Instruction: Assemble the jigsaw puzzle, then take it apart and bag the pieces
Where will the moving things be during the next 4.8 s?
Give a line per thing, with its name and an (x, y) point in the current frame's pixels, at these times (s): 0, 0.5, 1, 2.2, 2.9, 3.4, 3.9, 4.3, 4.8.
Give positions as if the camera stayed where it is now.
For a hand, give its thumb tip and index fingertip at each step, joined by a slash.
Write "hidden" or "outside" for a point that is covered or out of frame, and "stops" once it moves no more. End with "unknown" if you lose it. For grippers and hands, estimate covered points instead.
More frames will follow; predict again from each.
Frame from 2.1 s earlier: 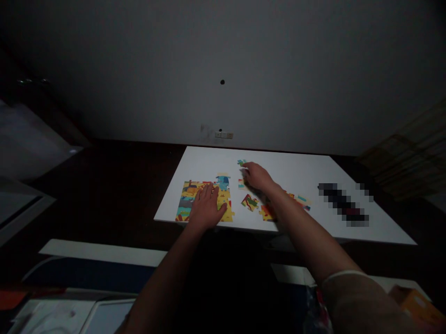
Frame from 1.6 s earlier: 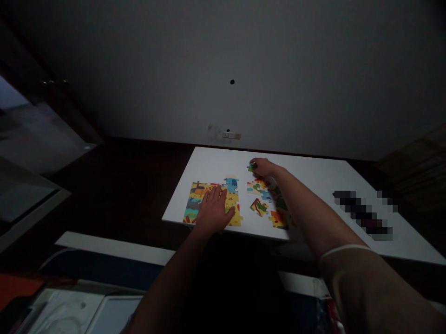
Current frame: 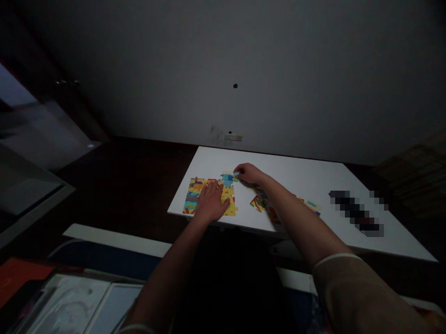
blue and green puzzle piece: (237, 175) (242, 173) (257, 171) (257, 171) (257, 171) (255, 171) (254, 171) (240, 175) (234, 175)
blue and yellow puzzle piece: (265, 193) (265, 193) (265, 193) (266, 192) (238, 182) (238, 184) stops
left hand: (229, 199)/(224, 185) (229, 199)/(224, 185) (229, 198)/(225, 185) (226, 197)/(225, 192) (225, 198)/(225, 192) (226, 199)/(224, 192) (245, 202)/(242, 186) stops
right hand: (238, 177)/(235, 174) (244, 171)/(243, 169) (272, 173)/(267, 170) (269, 193)/(266, 189) (238, 184)/(237, 179) (243, 173)/(245, 170) (254, 174)/(257, 169) (240, 174)/(238, 168) (238, 178)/(230, 169)

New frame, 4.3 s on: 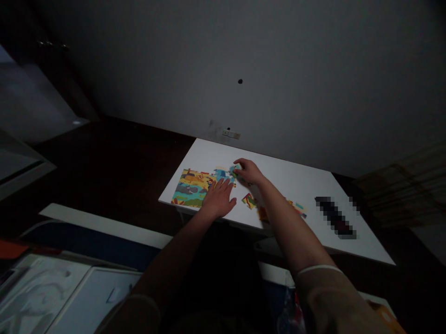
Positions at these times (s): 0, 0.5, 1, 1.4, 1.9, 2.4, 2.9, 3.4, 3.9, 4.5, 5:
right hand: (235, 170)/(234, 164) (232, 174)/(226, 164) (235, 175)/(229, 172) (267, 175)/(261, 172) (246, 184)/(248, 180) (248, 187)/(245, 175) (245, 175)/(246, 173) (245, 175)/(247, 167) (246, 177)/(245, 170) (247, 178)/(246, 174) (264, 176)/(262, 173)

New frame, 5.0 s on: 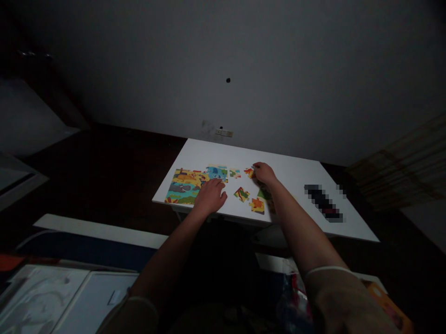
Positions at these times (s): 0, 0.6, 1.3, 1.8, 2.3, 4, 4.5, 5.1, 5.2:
light blue and red puzzle piece: (291, 199) (291, 199) (291, 199) (291, 199) (291, 199) hidden (230, 170) stops
right hand: (254, 170)/(252, 168) (250, 177)/(250, 173) (241, 182)/(234, 177) (290, 179)/(284, 175) (282, 221)/(278, 216) unknown

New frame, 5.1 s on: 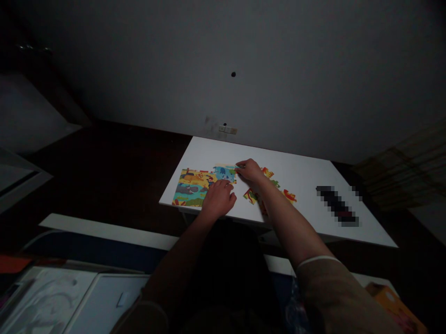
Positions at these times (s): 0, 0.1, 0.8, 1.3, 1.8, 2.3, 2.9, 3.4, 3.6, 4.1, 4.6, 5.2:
light blue and red puzzle piece: (238, 170) (239, 170) (238, 168) (237, 167) (224, 167) (211, 167) stops

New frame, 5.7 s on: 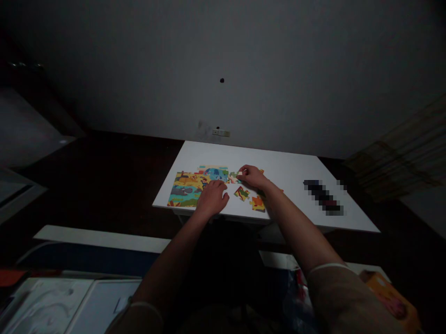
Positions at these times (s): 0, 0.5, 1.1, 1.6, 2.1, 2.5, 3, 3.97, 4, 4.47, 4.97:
pale green patterned puzzle piece: (235, 177) (233, 177) (198, 166) (193, 168) stops
right hand: (239, 177)/(239, 175) (237, 177)/(237, 174) (201, 169)/(200, 165) (198, 166)/(193, 164) (194, 164)/(191, 164) (196, 170)/(191, 165) (199, 172)/(193, 166) unknown

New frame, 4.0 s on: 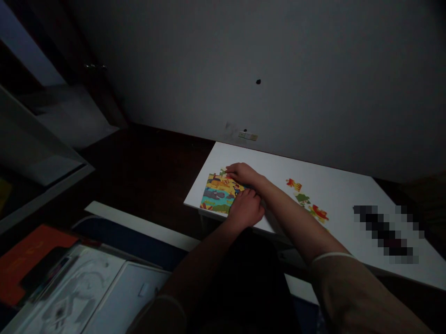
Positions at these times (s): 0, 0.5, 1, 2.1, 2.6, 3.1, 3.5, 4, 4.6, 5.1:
orange and yellow puzzle piece: (293, 185) (293, 184) (293, 182) (264, 184) (260, 195) (258, 198) (258, 198) (282, 189) (288, 192) (288, 192)
left hand: (262, 206)/(261, 202) (262, 205)/(264, 201) (262, 205)/(266, 201) (244, 194)/(250, 193) (239, 195)/(245, 198) (242, 195)/(248, 198) stops

